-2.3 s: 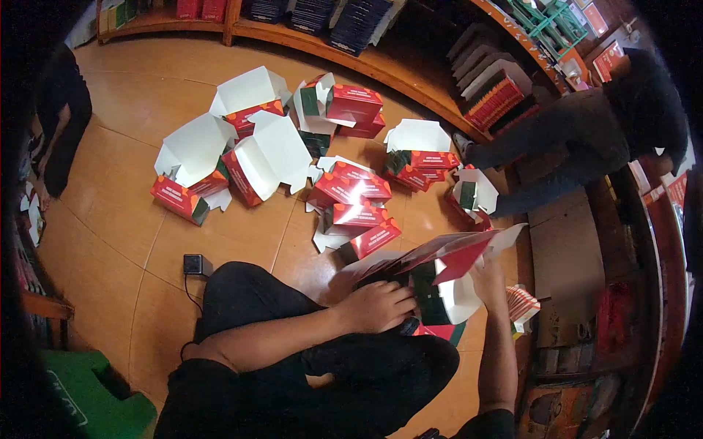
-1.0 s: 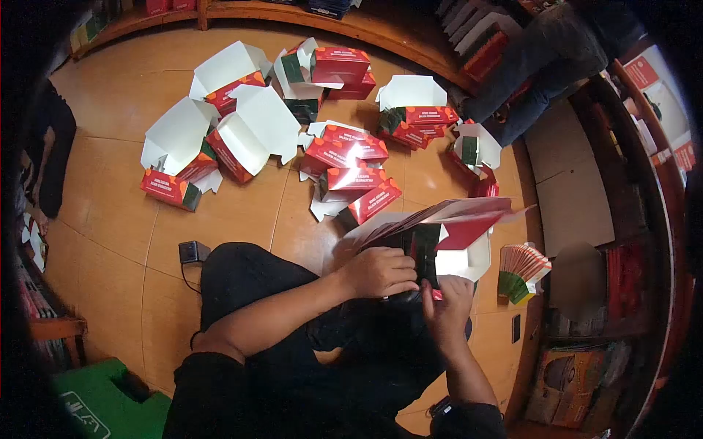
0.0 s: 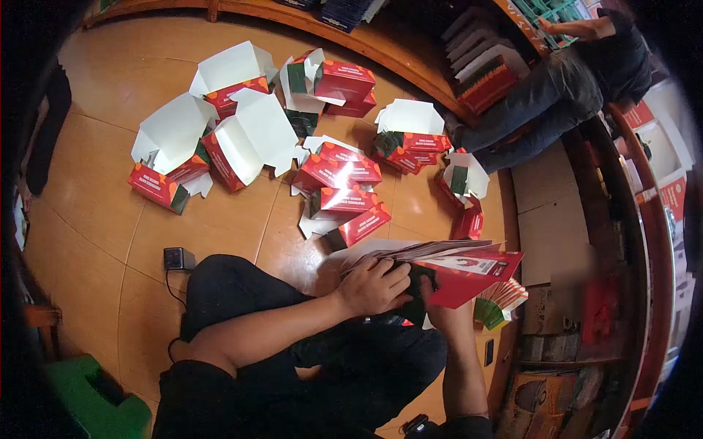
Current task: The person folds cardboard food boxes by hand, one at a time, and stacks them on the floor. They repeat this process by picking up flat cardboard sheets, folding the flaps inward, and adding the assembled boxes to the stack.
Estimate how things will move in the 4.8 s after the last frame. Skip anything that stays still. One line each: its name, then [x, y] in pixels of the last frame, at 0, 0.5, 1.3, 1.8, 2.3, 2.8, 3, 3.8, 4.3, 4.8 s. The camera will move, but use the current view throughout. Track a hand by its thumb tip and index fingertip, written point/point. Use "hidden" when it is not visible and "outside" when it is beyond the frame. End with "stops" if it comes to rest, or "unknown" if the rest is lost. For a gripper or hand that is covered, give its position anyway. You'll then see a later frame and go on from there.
stack of nested red cardboard boxes: [401, 269] [398, 269] [414, 273] [426, 278] [427, 271] stops
red folded cardboard food box: [459, 280] [456, 274] [448, 270] [447, 270] [434, 272] stops
left hand: [406, 298]/[403, 280] [405, 298]/[400, 277] [403, 297]/[399, 273] [397, 298]/[397, 273] [362, 338]/[368, 314] unknown
right hand: [427, 280]/[431, 267] [421, 280]/[422, 263] [411, 276]/[413, 269] [404, 275]/[408, 280] [489, 308]/[477, 307] [468, 314]/[460, 316] [470, 313]/[462, 316] [464, 313]/[455, 317] [481, 318]/[471, 319] [467, 283]/[475, 270]

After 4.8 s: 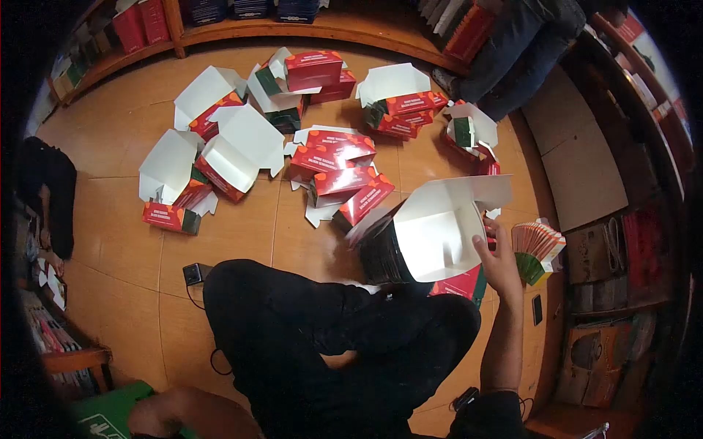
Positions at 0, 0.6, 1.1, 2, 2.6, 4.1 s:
stack of nested red cardboard boxes: [423, 236] [409, 242] stops
left hand: outside [370, 340]/[371, 333] [390, 282]/[401, 263] [385, 276]/[387, 266] [387, 273]/[389, 256] [410, 306]/[428, 288]
right hand: [476, 238]/[485, 222] [420, 276]/[427, 263] [414, 274]/[422, 275] [400, 269]/[410, 275] [395, 250]/[406, 254] [473, 213]/[475, 203]

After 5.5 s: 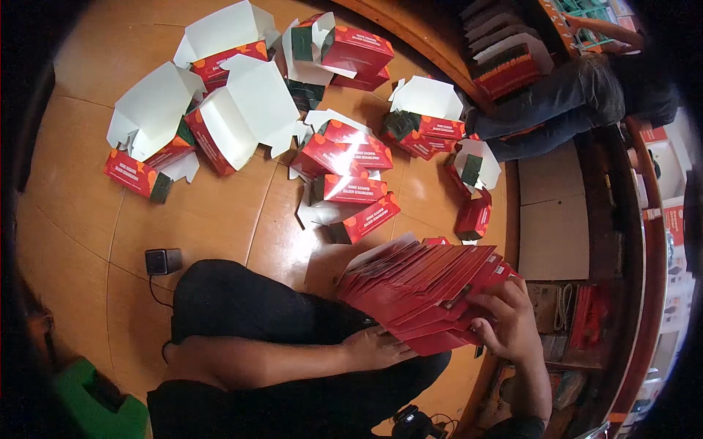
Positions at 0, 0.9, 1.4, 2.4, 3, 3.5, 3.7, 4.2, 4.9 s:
stack of nested red cardboard boxes: [426, 294] [425, 304] [432, 325] [428, 323] [427, 322] [426, 321] [425, 322] [425, 320] [431, 325]
left hand: [404, 352]/[430, 341] [398, 362]/[428, 360] [400, 375]/[421, 371] [396, 382]/[417, 375] [399, 376]/[421, 371] stops
right hand: [475, 324]/[477, 295] [467, 345]/[468, 317] [468, 368]/[470, 336] [456, 364]/[455, 338] [449, 355]/[446, 327] [443, 348]/[444, 325] [441, 344]/[440, 322] [438, 342]/[438, 322] [506, 338]/[510, 321]

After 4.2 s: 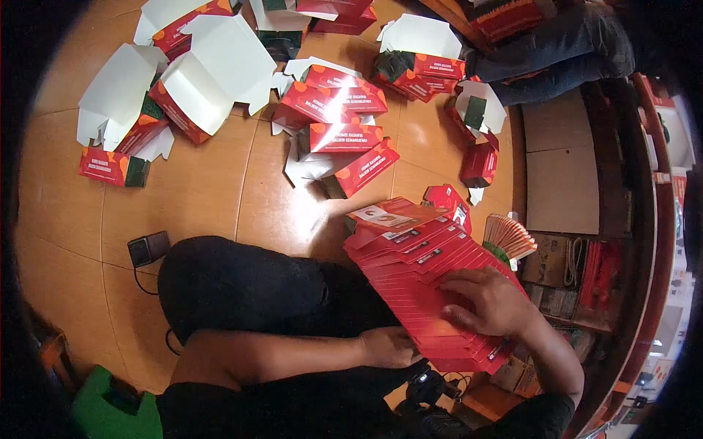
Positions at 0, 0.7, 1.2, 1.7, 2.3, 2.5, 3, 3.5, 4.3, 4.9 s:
stack of nested red cardboard boxes: [434, 283] [441, 286] [444, 291] [446, 291] [444, 289] [442, 288] [439, 289] stops
right hand: [449, 311]/[449, 287] [525, 306]/[529, 286] [507, 352]/[507, 350] [500, 350]/[504, 332] [494, 345]/[500, 323] [490, 347]/[495, 323] [490, 341]/[491, 309] [480, 337]/[484, 307] [469, 323]/[474, 292] [464, 315]/[465, 289]

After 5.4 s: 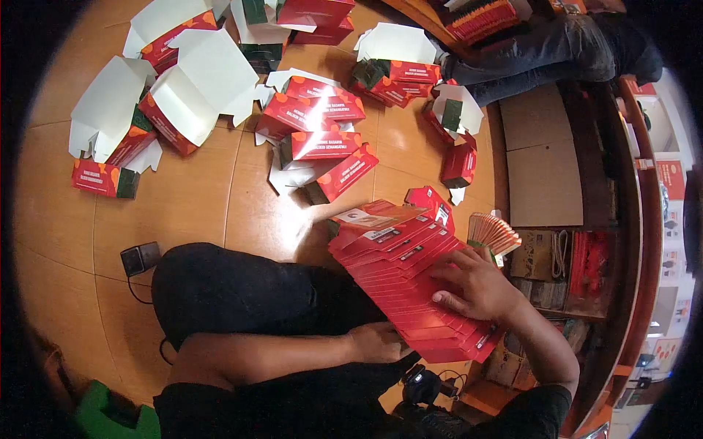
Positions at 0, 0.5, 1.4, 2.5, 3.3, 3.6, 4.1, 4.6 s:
stack of nested red cardboard boxes: [417, 282] [418, 281] [418, 283] [416, 283] [414, 282] [412, 282] [407, 269] [409, 240]
red folded cardboard food box: [345, 175] [345, 175] [345, 175] [345, 175] [345, 175] [345, 175] [334, 176] [390, 151]
left hand: [399, 340]/[421, 332] [399, 338]/[418, 330] [397, 338]/[419, 332] [398, 331]/[417, 327] [399, 339]/[417, 331] [393, 319]/[415, 322] [407, 344]/[425, 333] [410, 310]/[425, 292]
right hand: [438, 299]/[437, 272] [432, 290]/[432, 265] [416, 281]/[411, 253] [408, 271]/[411, 256] [399, 265]/[397, 234] [393, 258]/[388, 233] [333, 186]/[328, 169] [408, 91]/[399, 109]

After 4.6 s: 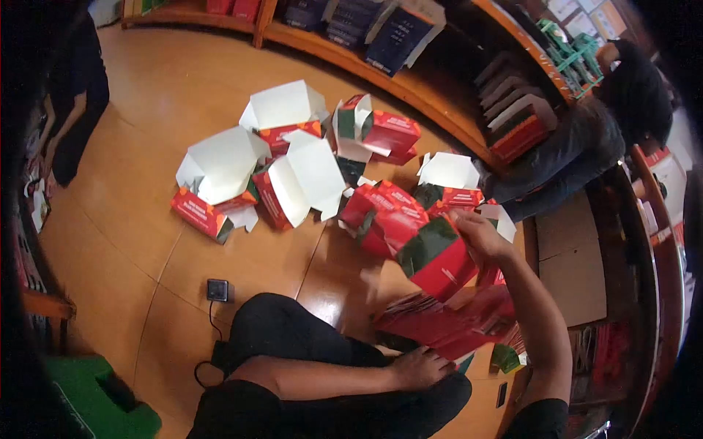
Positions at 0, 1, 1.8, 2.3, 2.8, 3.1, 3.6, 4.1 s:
stack of nested red cardboard boxes: [445, 324] [435, 338] [454, 342] [458, 322] [460, 311] stops
red folded cardboard food box: [439, 258] [487, 318] [488, 310] [483, 311] [469, 308] stops
red folded cardboard food box: [382, 254] [382, 254] [382, 254] [382, 254] [382, 254] [382, 254] [382, 266] [529, 345]
left hand: [440, 375]/[452, 362] [430, 350]/[437, 340] [431, 350]/[442, 337] [432, 347]/[437, 326] [453, 325]/[446, 318] [452, 329]/[445, 320] [368, 266]/[357, 254] [457, 414]/[479, 414]
right hand: [454, 219]/[448, 230] [467, 356]/[473, 355] [461, 328]/[460, 325] [490, 313]/[484, 319] [495, 308]/[491, 316] [504, 311]/[497, 312] [482, 358]/[477, 357] [490, 410]/[523, 384]

